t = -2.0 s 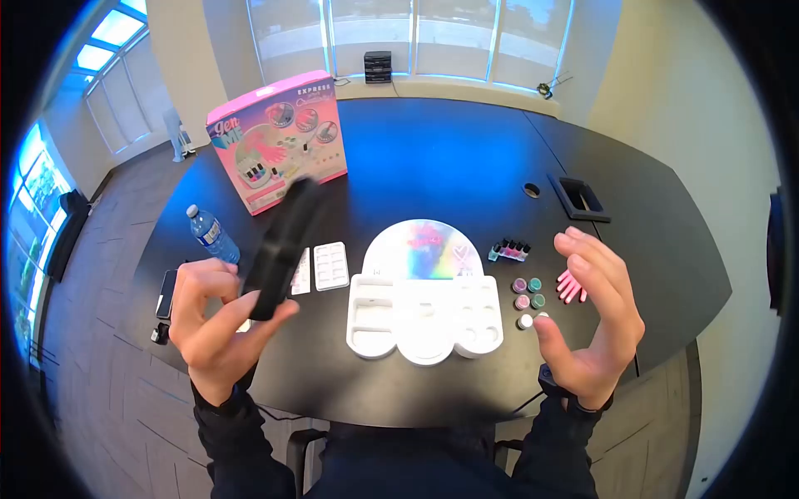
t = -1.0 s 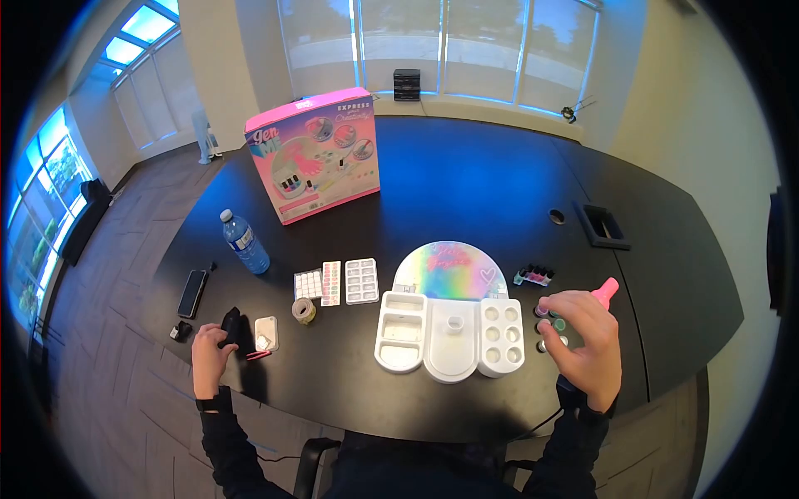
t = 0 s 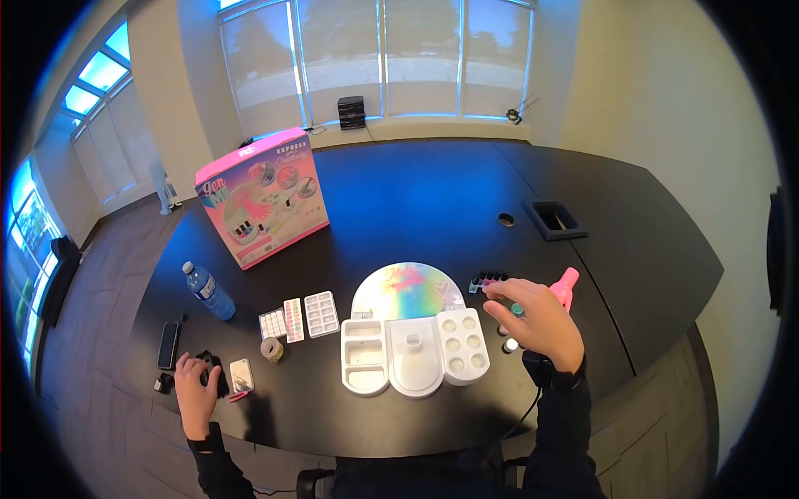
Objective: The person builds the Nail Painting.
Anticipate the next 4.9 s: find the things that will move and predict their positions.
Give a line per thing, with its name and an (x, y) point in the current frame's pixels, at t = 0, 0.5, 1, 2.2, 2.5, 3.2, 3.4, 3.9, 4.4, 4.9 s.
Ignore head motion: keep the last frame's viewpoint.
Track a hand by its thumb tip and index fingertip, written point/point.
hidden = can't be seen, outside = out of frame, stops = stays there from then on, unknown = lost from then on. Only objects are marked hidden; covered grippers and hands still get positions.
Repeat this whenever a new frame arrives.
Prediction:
holographic semicircular lid of the nail station: (407, 292) (407, 292) (407, 292) (402, 289) (403, 276) (413, 274) (414, 280) (414, 287) (413, 294) (413, 299)
left hand: (215, 367)/(206, 365) (293, 290)/(304, 293) (352, 251)/(350, 277) (361, 268)/(356, 283) (351, 263)/(350, 274) (340, 283)/(348, 281) (341, 291)/(348, 287) (344, 300)/(350, 295) (347, 306)/(348, 302) (348, 310)/(349, 308)
right hand: (486, 307)/(489, 292) (463, 261)/(466, 264) (434, 262)/(449, 265) (423, 289)/(444, 267) (429, 277)/(448, 248) (463, 285)/(471, 263) (466, 293)/(471, 270) (464, 295)/(471, 275) (464, 297)/(471, 285) (466, 301)/(474, 292)

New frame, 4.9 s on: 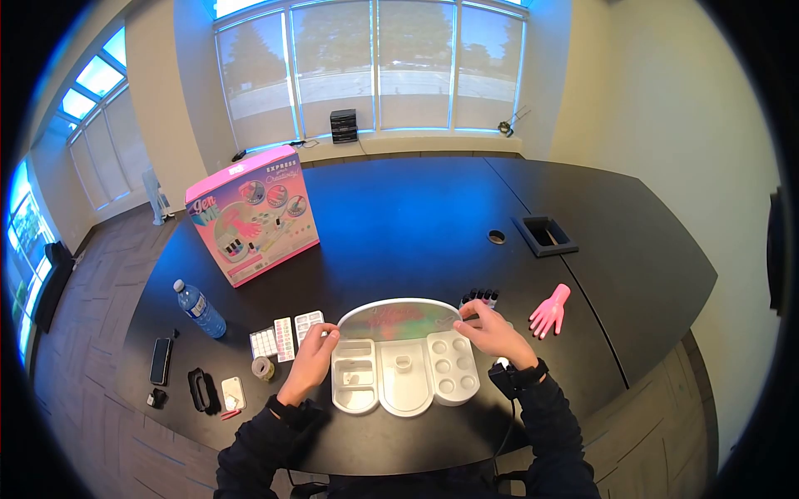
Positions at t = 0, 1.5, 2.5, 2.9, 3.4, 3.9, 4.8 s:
pink practice hand: (549, 312) (548, 309) (550, 304) (527, 316) (459, 350) (430, 362) (403, 365)
left hand: (335, 330)/(336, 327) (316, 375)/(307, 354) (324, 381)/(318, 361) (354, 385)/(348, 361) (418, 413)/(426, 370) (419, 416)/(420, 368) (389, 400)/(388, 371)
right hand: (453, 322)/(461, 311) (533, 320)/(548, 295) (534, 319)/(556, 288) (509, 348)/(532, 289) (449, 398)/(468, 322) (424, 399)/(434, 340) (410, 384)/(407, 352)

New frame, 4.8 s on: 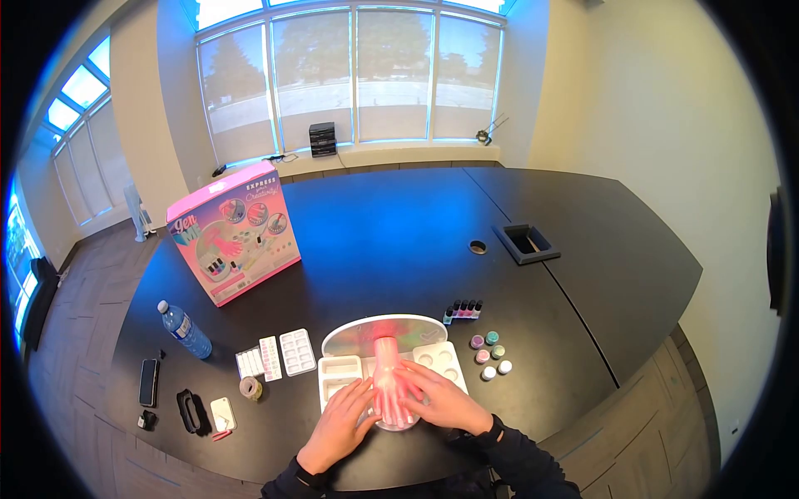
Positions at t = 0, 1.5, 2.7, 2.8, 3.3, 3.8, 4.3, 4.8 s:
left hand: (379, 415)/(376, 387) (379, 415)/(376, 388) (318, 379)/(312, 357) (308, 372)/(303, 350) (296, 371)/(285, 328) (300, 374)/(292, 324) (297, 357)/(288, 321) (286, 353)/(284, 337)
right hand: (399, 399)/(394, 367) (397, 398)/(392, 368) (400, 396)/(398, 371) (404, 392)/(401, 369) (435, 382)/(434, 363) (461, 377)/(463, 360) (467, 376)/(469, 359) unknown

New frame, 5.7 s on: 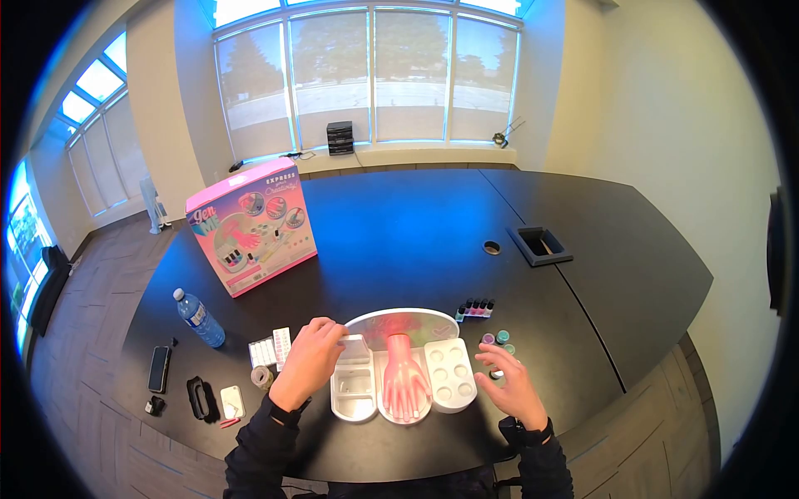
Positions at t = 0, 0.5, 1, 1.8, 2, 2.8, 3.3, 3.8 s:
left hand: (343, 346)/(346, 332) (345, 345)/(345, 332) (345, 341)/(342, 326) (340, 343)/(332, 320) (322, 336)/(311, 311) (285, 366)/(286, 319) (291, 369)/(289, 317) (293, 352)/(296, 305)

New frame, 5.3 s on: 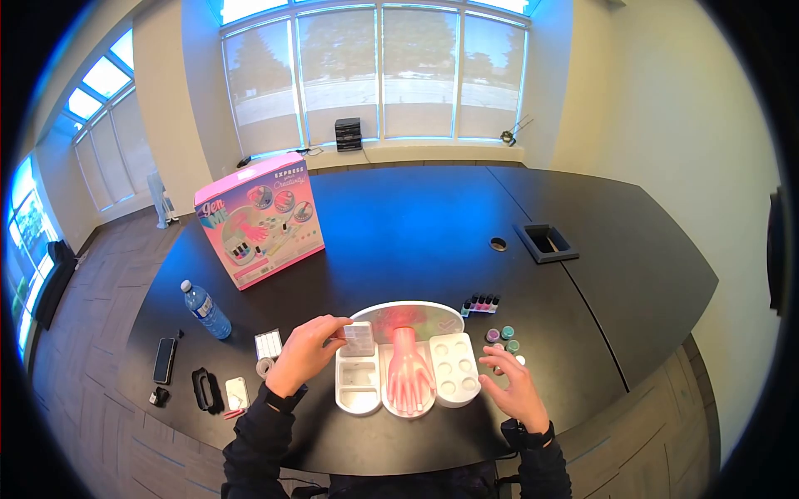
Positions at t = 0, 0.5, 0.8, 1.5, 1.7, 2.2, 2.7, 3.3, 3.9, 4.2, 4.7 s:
small clear pack of pale false nails: (268, 344) (268, 344) (268, 344) (268, 344) (268, 345) (269, 343) (268, 341) (291, 341) (346, 348) (356, 349) (357, 347)
left hand: (343, 340)/(349, 321) (348, 332)/(346, 327) (348, 329)/(346, 325) (272, 332)/(273, 317) (261, 343)/(259, 323) (266, 352)/(265, 325) (265, 341)/(263, 325) (281, 337)/(284, 329) (334, 349)/(337, 343) (348, 346)/(348, 341) (350, 345)/(351, 341)

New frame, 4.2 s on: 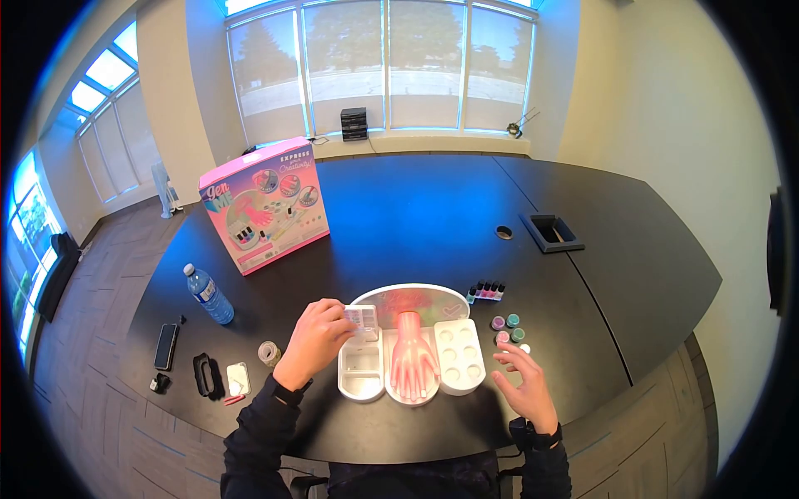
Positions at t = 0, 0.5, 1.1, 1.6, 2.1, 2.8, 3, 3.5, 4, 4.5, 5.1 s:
yellow roll of nail form stickers: (268, 353) (268, 353) (268, 353) (268, 353) (273, 353) (280, 349) (294, 348) (346, 356) (363, 359) stops
left hand: (352, 330)/(352, 325) (353, 330)/(355, 325) (350, 327)/(351, 325) (320, 336)/(314, 333) (282, 356)/(273, 347) (274, 352)/(273, 343) (285, 352)/(285, 342) (333, 355)/(339, 346) (352, 354)/(361, 349) (351, 351)/(355, 346) (346, 358)/(349, 351)

